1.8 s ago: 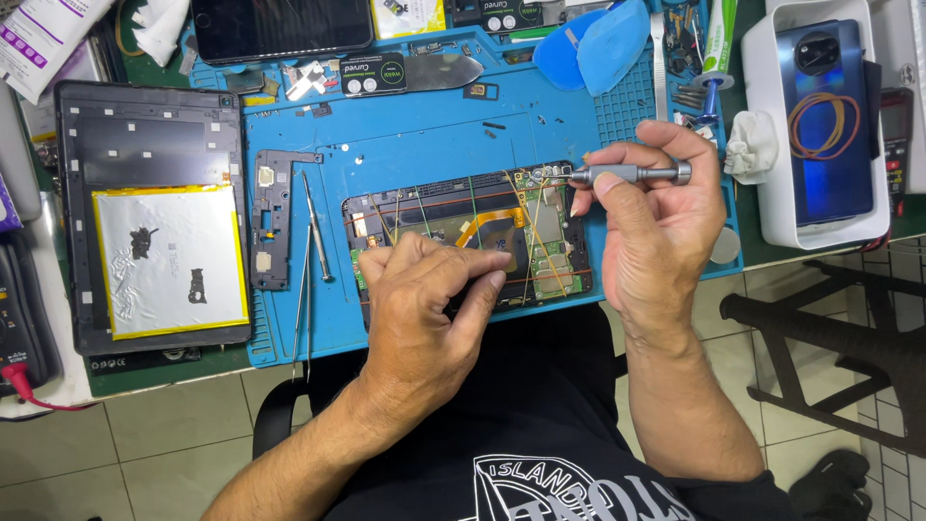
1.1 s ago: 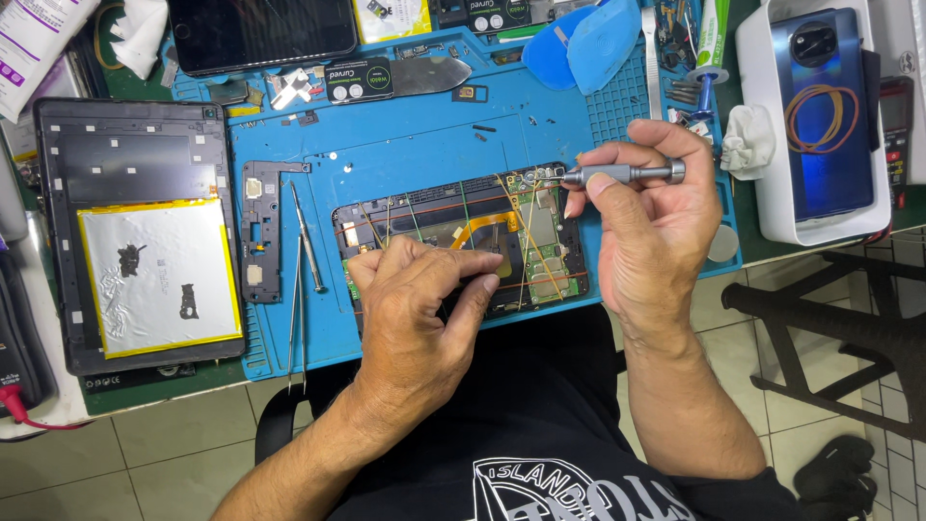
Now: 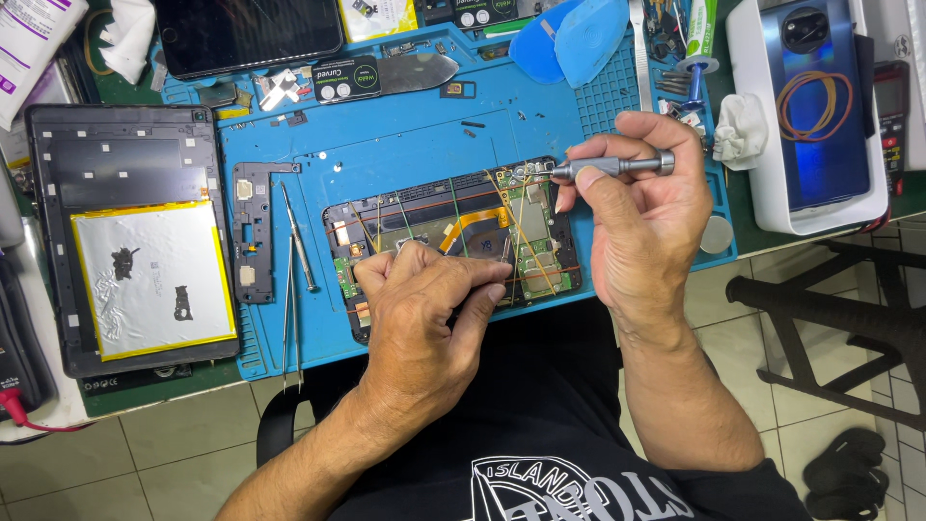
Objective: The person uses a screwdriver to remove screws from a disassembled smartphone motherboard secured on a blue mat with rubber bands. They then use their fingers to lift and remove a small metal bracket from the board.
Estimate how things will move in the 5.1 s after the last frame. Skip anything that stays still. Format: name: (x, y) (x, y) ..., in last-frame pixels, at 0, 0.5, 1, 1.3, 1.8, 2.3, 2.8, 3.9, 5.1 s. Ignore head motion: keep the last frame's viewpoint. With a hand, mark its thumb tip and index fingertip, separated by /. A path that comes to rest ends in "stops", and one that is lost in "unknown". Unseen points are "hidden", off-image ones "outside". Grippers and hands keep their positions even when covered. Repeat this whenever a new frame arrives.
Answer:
left hand: (499, 282)/(510, 273) (498, 281)/(509, 272) (497, 282)/(505, 270) (502, 284)/(507, 271) (504, 284)/(510, 272) (503, 283)/(503, 261) (467, 275)/(493, 269) (481, 176)/(494, 171) (493, 174)/(499, 171)

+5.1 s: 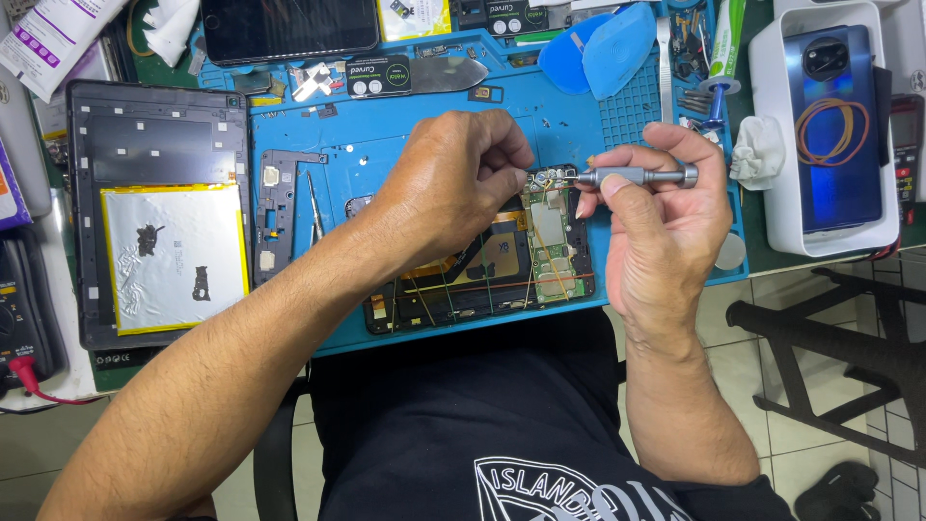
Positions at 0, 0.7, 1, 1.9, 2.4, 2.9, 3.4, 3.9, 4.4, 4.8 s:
gray precision screwdriver: (632, 177) (649, 185) (646, 216) (628, 249) (641, 233) stops
left hand: (517, 177)/(524, 174) (511, 179)/(525, 180) (515, 176)/(523, 179) (502, 162)/(508, 162) (513, 164)/(523, 162) (512, 157)/(530, 153) (503, 140)/(513, 134) (505, 169)/(523, 161) (514, 175)/(532, 174) (515, 177)/(533, 175)
right hand: (611, 178)/(651, 138) (628, 179)/(667, 161) (631, 210)/(653, 203) (615, 231)/(627, 241) (553, 250)/(557, 257) (544, 247)/(551, 256) (528, 265)/(536, 269) (517, 274)/(529, 284) stops

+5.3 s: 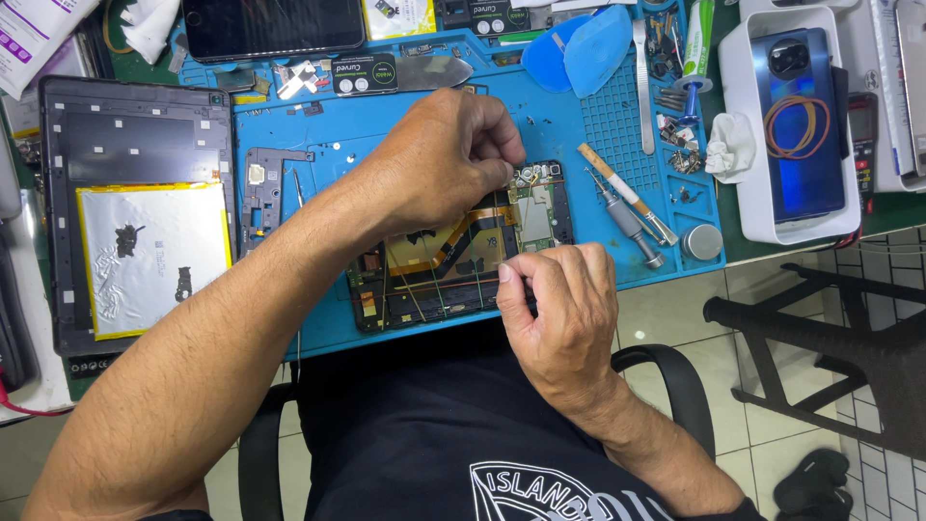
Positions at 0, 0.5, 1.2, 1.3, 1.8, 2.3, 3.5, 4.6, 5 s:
left hand: (499, 168)/(517, 170) (497, 169)/(515, 169) (495, 168)/(511, 169) (496, 171)/(515, 174) (478, 183)/(498, 182) (494, 189)/(540, 142) (484, 199)/(547, 121) (475, 205)/(509, 104) (471, 204)/(500, 99)
right hand: (507, 264)/(516, 276) (507, 264)/(516, 276) (505, 263)/(517, 275) (505, 262)/(517, 276) (507, 259)/(520, 272) (508, 255)/(520, 265) (542, 184)/(540, 168) (530, 168)/(530, 186) (512, 179)/(529, 182)

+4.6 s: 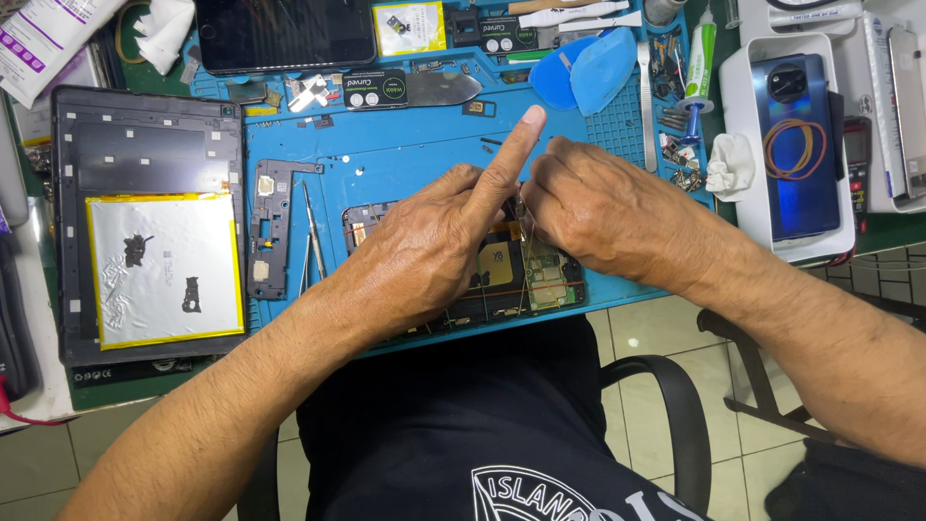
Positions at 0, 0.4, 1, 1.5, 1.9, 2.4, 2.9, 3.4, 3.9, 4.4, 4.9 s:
yellow rubber band: (527, 245) (525, 243) (524, 241) (525, 218) (526, 218) (525, 209) (526, 242) stops
left hand: (490, 221)/(529, 125) (487, 219)/(522, 120) (504, 224)/(525, 129) (510, 214)/(584, 199) (541, 274)/(575, 210) (557, 296)/(549, 205) (538, 276)/(524, 198) (539, 278)/(519, 204) (541, 281)/(519, 207) (539, 286)/(523, 208) (537, 278)/(518, 209)
right hand: (544, 184)/(543, 202) (526, 194)/(542, 198) (526, 184)/(537, 174) (532, 176)/(545, 184) (536, 178)/(544, 184) (537, 176)/(542, 185) (533, 184)/(543, 183) (536, 190)/(543, 190) (529, 198)/(529, 190) (531, 206)/(516, 189) (537, 196)/(525, 185)

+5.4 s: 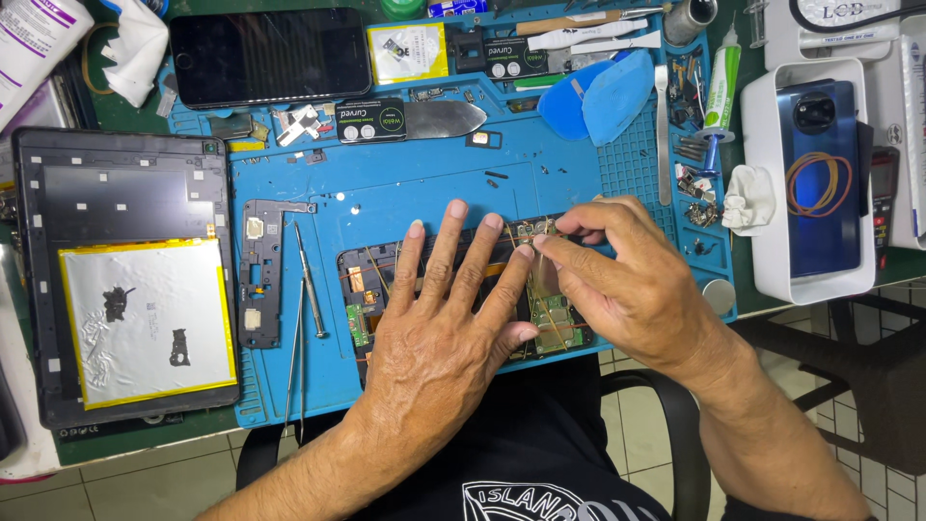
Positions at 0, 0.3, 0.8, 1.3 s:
right hand: (556, 251)/(540, 239) (555, 251)/(531, 235) (547, 256)/(534, 231) (554, 234)/(535, 215)

